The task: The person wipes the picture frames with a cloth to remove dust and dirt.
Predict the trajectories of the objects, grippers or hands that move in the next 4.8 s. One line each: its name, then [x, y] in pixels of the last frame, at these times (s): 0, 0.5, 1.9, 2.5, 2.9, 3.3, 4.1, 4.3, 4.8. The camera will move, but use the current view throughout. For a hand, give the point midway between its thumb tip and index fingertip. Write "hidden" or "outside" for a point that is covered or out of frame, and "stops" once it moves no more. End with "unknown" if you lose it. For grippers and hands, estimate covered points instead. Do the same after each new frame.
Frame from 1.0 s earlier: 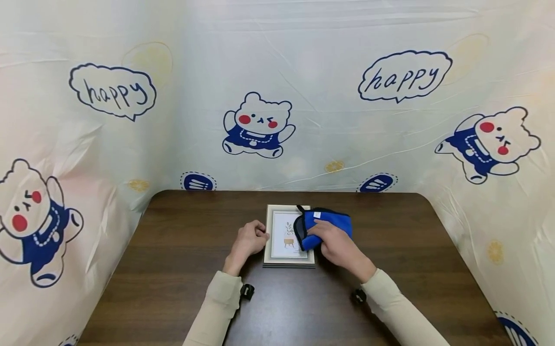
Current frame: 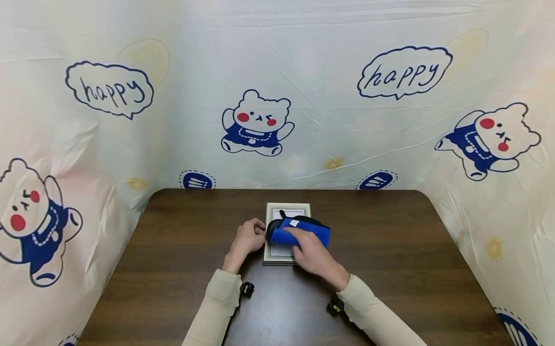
blue cloth with black trim: [299, 232] [299, 237] [317, 235] [297, 211] [289, 193] [296, 211] [303, 213] [305, 213] [315, 214]
right hand: [280, 237] [275, 253] [297, 249] [297, 210] [287, 192] [272, 221] [279, 227] [282, 227] [296, 227]

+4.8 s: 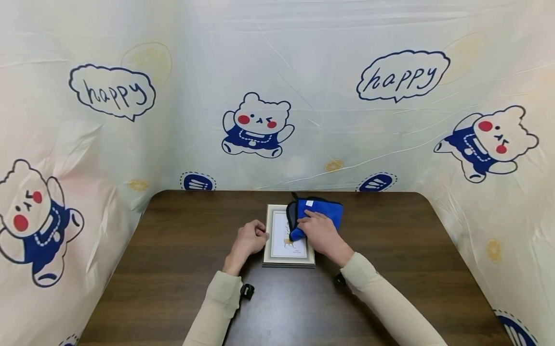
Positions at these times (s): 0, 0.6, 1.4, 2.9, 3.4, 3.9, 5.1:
blue cloth with black trim: [315, 215] [310, 209] [298, 220] [318, 225] [307, 221] [300, 235] [315, 234]
right hand: [296, 228] [298, 207] [274, 227] [298, 237] [296, 222] [275, 245] [294, 250]

